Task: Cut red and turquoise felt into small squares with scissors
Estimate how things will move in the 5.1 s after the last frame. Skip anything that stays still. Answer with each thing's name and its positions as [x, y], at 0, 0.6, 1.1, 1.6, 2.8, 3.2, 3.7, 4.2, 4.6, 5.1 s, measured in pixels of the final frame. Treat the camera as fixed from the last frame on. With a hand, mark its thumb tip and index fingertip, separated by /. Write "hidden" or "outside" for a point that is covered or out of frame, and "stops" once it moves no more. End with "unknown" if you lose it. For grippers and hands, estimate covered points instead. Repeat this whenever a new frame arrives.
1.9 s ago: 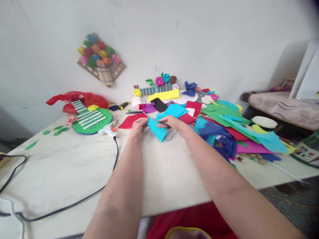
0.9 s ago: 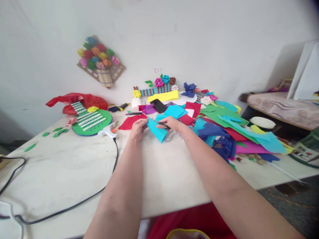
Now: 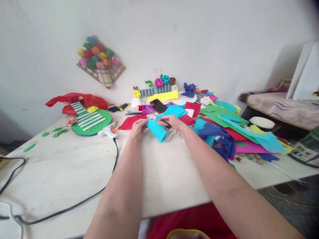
folded turquoise felt piece: [157, 131] [158, 130] [158, 131] [160, 132] [160, 135] [160, 134] [159, 130] [157, 127] [157, 128] [158, 122]
black-handled scissors: [160, 119] [168, 119] [168, 123] [170, 127] stops
left hand: [148, 120]/[147, 122] [148, 120]/[148, 121] [150, 121]/[149, 122] [153, 122]/[150, 124] [155, 124]/[153, 126] [155, 124]/[153, 126] [152, 120]/[150, 122] [148, 118]/[148, 120] [148, 118]/[147, 120] [151, 115]/[152, 126]
right hand: [158, 123]/[159, 124] [166, 124]/[171, 123] [167, 127]/[171, 124] [166, 123]/[169, 123] [155, 122]/[158, 124] [157, 119]/[159, 123] [178, 116]/[179, 117] [170, 119]/[170, 118] [156, 124]/[162, 126] [159, 119]/[162, 121]

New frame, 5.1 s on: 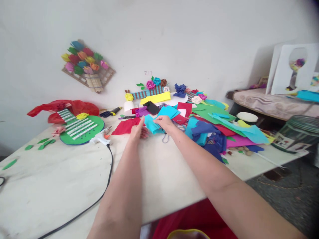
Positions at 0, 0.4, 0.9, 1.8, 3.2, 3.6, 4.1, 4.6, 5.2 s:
folded turquoise felt piece: [152, 124] [149, 125] [148, 124] [147, 125] [145, 123] stops
black-handled scissors: [164, 129] [164, 129] [164, 129] [161, 124] stops
left hand: [145, 118]/[146, 128] [150, 124]/[148, 129] [149, 123]/[147, 127] [148, 123]/[146, 126] [144, 122]/[143, 124] stops
right hand: [153, 121]/[156, 123] [152, 122]/[154, 124] [161, 119]/[162, 121] [166, 129]/[165, 126] [156, 126]/[158, 127] [157, 128]/[157, 126] stops

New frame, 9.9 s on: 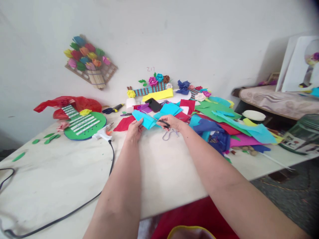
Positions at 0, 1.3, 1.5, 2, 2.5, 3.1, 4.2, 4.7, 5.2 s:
folded turquoise felt piece: [145, 119] [145, 120] [147, 121] [151, 124] stops
left hand: [143, 119]/[143, 118] [143, 119]/[144, 119] [145, 120]/[146, 119] [149, 122]/[149, 122] [148, 121]/[148, 122] [150, 122]/[149, 123] [151, 123]/[149, 124] [149, 122]/[139, 113] [147, 122]/[142, 112]

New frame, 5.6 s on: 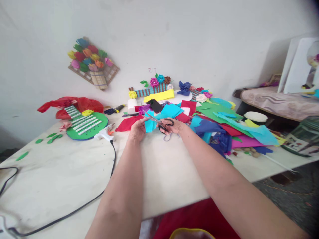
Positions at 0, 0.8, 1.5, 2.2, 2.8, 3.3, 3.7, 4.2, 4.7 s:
folded turquoise felt piece: [150, 123] [150, 123] [149, 123] [149, 123] [154, 124] [156, 125] [156, 124] stops
black-handled scissors: [159, 123] [157, 126] [158, 125] [158, 126] [169, 112] [164, 110] [166, 111] [167, 109] [172, 111]
left hand: [145, 121]/[148, 119] [146, 120]/[146, 120] [145, 121]/[145, 121] [144, 121]/[144, 121] [149, 122]/[149, 121] [154, 124]/[153, 124] [154, 123]/[152, 125] [153, 123]/[152, 125] [150, 121]/[148, 123]
right hand: [160, 121]/[158, 127] [157, 123]/[155, 130] [157, 123]/[156, 130] [158, 124]/[156, 131] [168, 114]/[166, 115] [159, 116]/[161, 113] [161, 116]/[162, 112] [162, 117]/[162, 111] unknown

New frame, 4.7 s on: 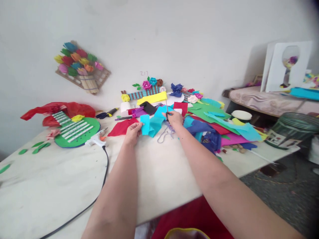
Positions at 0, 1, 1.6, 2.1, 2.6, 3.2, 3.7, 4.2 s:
folded turquoise felt piece: [151, 125] [150, 126] [150, 128] [150, 129] [148, 130] [150, 125] [141, 135] [142, 134]
black-handled scissors: [164, 113] [172, 115] [173, 113] [170, 121] [173, 121] stops
left hand: [143, 124]/[142, 126] [142, 125]/[141, 127] [143, 124]/[141, 127] [141, 122]/[140, 127] [141, 123]/[140, 127] [136, 119]/[136, 126] [138, 121]/[138, 127] [134, 131]/[129, 132]

